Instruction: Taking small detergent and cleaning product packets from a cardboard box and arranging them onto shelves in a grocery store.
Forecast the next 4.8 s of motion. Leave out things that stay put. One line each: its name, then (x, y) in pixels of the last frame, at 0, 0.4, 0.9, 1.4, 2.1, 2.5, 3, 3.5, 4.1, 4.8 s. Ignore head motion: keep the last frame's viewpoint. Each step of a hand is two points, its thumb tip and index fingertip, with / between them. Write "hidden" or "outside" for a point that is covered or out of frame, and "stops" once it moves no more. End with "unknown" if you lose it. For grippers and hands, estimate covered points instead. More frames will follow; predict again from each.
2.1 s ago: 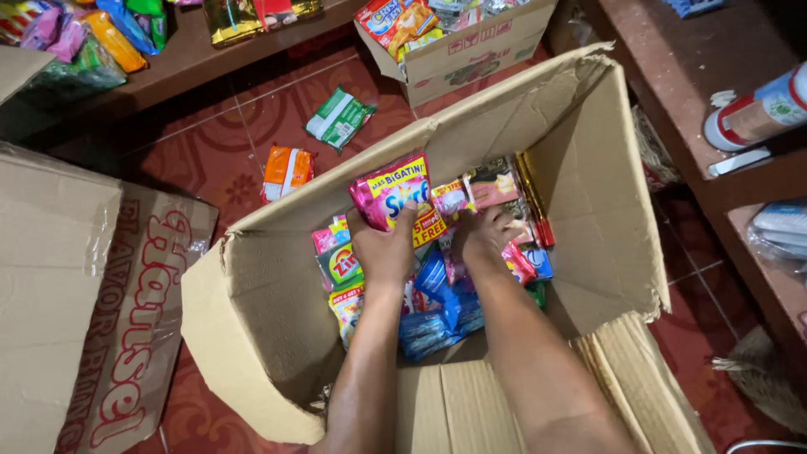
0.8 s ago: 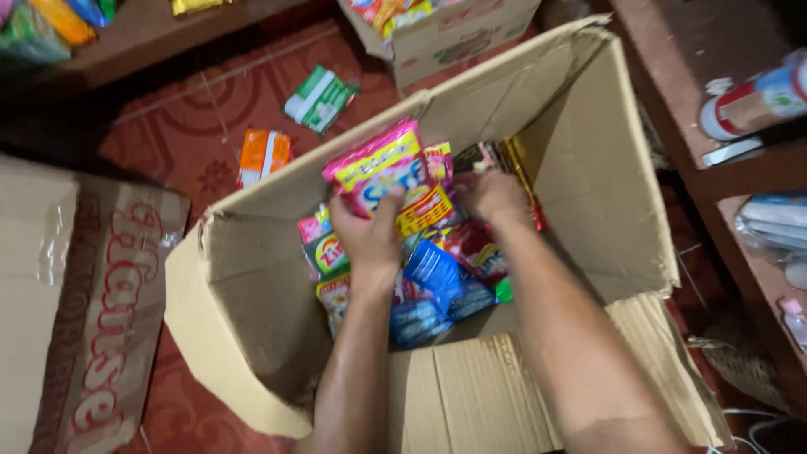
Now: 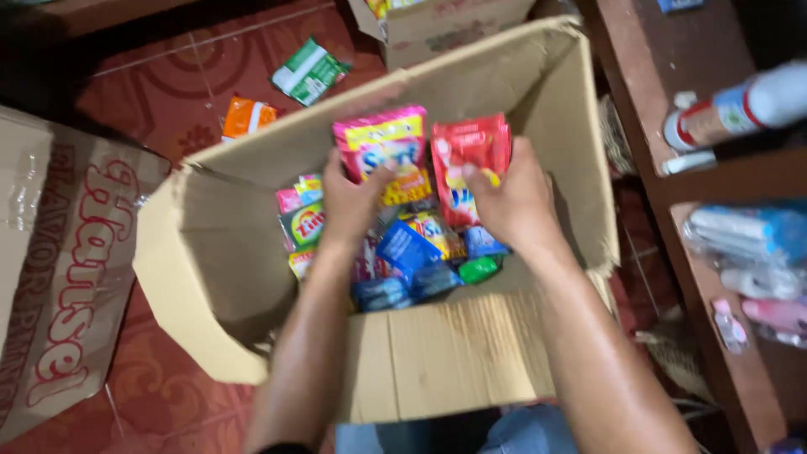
pink Surf sachet bundle: (385, 158) (506, 168) hidden hidden hidden hidden hidden hidden hidden hidden
red Surf sachet bundle: (470, 166) (644, 201) hidden hidden outside outside outside outside outside hidden
left hand: (393, 168)/(374, 145) (490, 181)/(452, 113) outside unknown
right hand: (466, 172)/(488, 155) (646, 213)/(674, 178) unknown

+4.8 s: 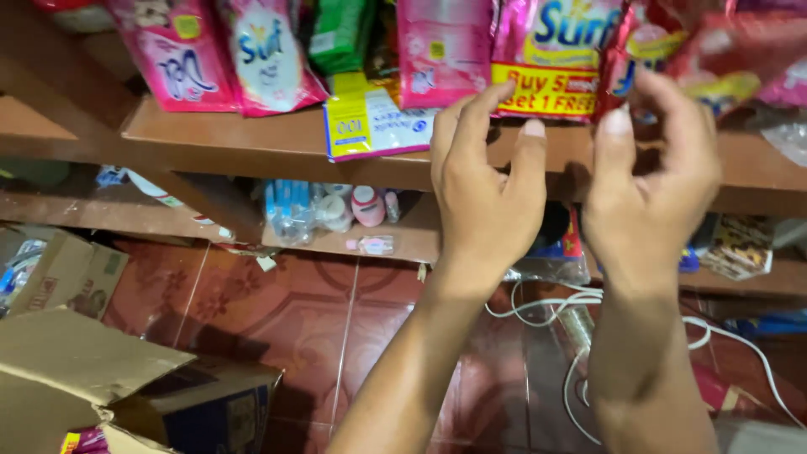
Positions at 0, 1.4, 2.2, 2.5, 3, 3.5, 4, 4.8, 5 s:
left hand: (531, 127)/(506, 92) (396, 255)/(359, 220) outside outside outside outside outside outside outside
right hand: (616, 111)/(639, 79) (486, 262)/(431, 201) outside outside outside outside outside outside outside

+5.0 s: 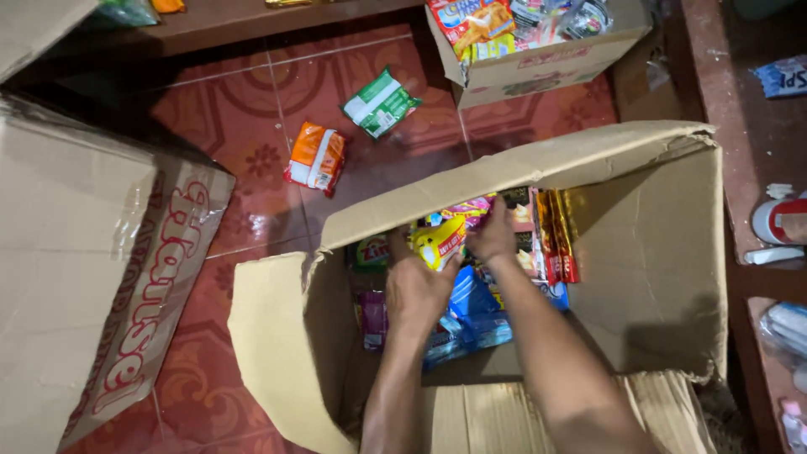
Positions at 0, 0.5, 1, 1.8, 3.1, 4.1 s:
yellow Surf sachet bundle: (440, 243) (450, 252) (397, 260) (436, 329) (455, 316) (437, 300)
pink Downy sachet bundle: (470, 212) (492, 241) (526, 261) (482, 306) (506, 291) (520, 314)
left hand: (457, 255)/(402, 222) (461, 259)/(414, 223) (412, 287)/(374, 267) (450, 348)/(440, 301) (478, 325)/(466, 276) (455, 344)/(441, 302)
right hand: (461, 228)/(485, 201) (486, 242)/(484, 219) (565, 268)/(551, 254) (501, 320)/(487, 297) (531, 308)/(565, 267) (539, 363)/(533, 322)

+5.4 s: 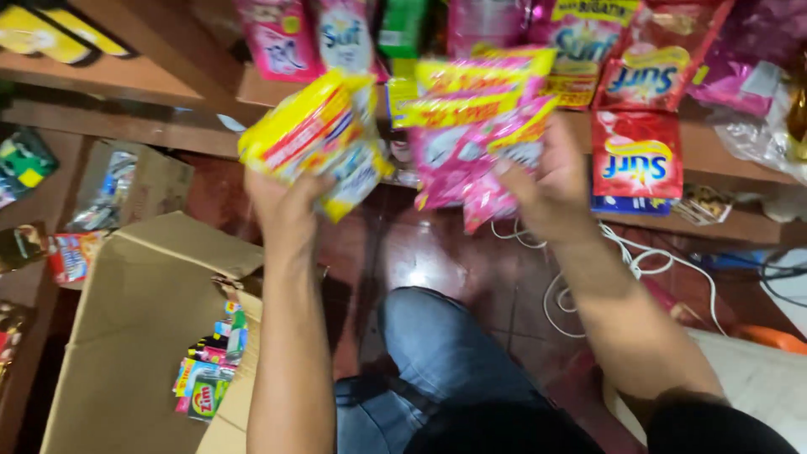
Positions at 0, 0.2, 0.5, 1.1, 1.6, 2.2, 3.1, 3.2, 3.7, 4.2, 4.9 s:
yellow Surf sachet bundle: (318, 141) (402, 93) (445, 66) (643, 43) (624, 57) (624, 56) (592, 35) (592, 35) hidden hidden hidden
pink Downy sachet bundle: (479, 136) (556, 116) (676, 106) (764, 75) (718, 79) (687, 78) (692, 59) (692, 59) hidden hidden hidden
left hand: (325, 181)/(290, 122) (395, 135)/(371, 72) (437, 93)/(422, 36) (618, 26)/(609, 27) (600, 77)/(618, 24) (594, 70)/(612, 26) (550, 94)/(552, 49) (538, 96)/(534, 51) (369, 180)/(341, 154) (85, 427)/(55, 424) outside
right hand: (498, 164)/(511, 108) (567, 138)/(596, 79) (694, 120)/(734, 76) (805, 88)/outside (740, 92)/(789, 50) (731, 81)/(786, 51) (715, 100)/(770, 83) (695, 102)/(735, 93) (456, 176)/(471, 146) (166, 365)/(155, 335) (176, 418)/(178, 410)

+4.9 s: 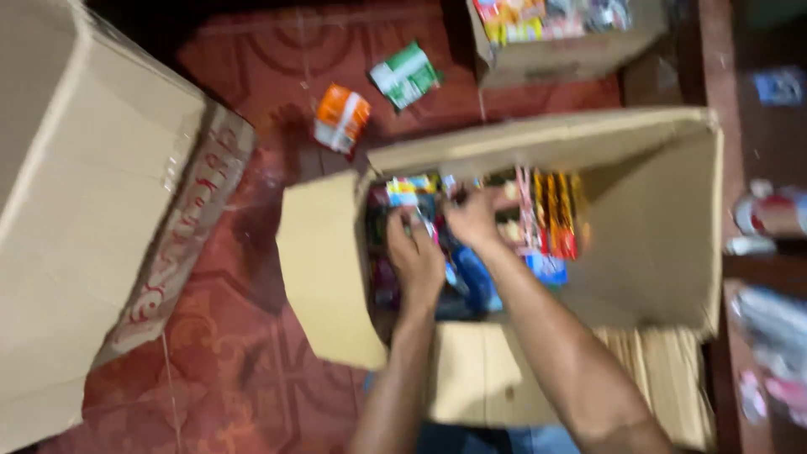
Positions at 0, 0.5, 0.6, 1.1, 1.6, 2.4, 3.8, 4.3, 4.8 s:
blue Downy sachet bundle: (411, 189) (398, 207) (397, 206) (445, 216) (482, 231) (481, 228) (483, 256) (451, 238) (446, 236)
pink Del sachet bundle: hidden hidden hidden hidden (421, 195) (421, 195) (433, 201) (441, 203) hidden
left hand: (414, 217)/(411, 205) (411, 223)/(407, 218) (413, 223)/(408, 216) (419, 221)/(407, 210) (476, 222)/(461, 209) (476, 237)/(469, 218) (467, 251)/(451, 234) (440, 229)/(429, 211) (437, 229)/(423, 211)
right hand: (443, 195)/(450, 191) (411, 212)/(417, 200) (410, 216)/(410, 204) (449, 220)/(443, 207) (494, 225)/(481, 212) (489, 221)/(484, 205) (447, 207)/(460, 190) (451, 225)/(446, 224) (439, 227)/(433, 221)

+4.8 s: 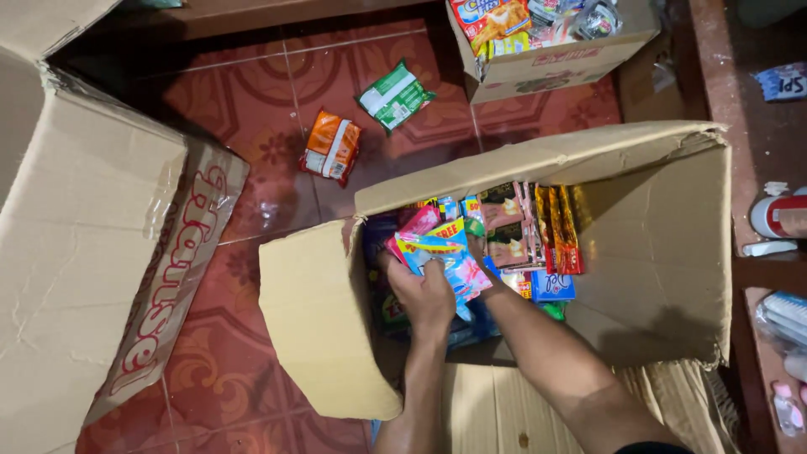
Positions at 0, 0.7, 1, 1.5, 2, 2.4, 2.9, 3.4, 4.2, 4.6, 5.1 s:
blue Downy sachet bundle: (441, 259) (443, 257) (438, 264) (462, 280) (503, 290) (755, 396) outside outside outside outside outside
pink Del sachet bundle: hidden hidden hidden (513, 279) (564, 281) outside outside hidden outside outside outside
left hand: (430, 257)/(414, 238) (431, 257)/(415, 243) (426, 260)/(406, 237) (466, 283)/(449, 250) (508, 309)/(490, 262) (766, 424)/(757, 329) outside outside outside outside outside
right hand: (433, 241)/(427, 235) (443, 232)/(440, 213) (455, 234)/(449, 214) (506, 280)/(513, 248) (557, 299)/(572, 271) outside outside outside outside outside outside

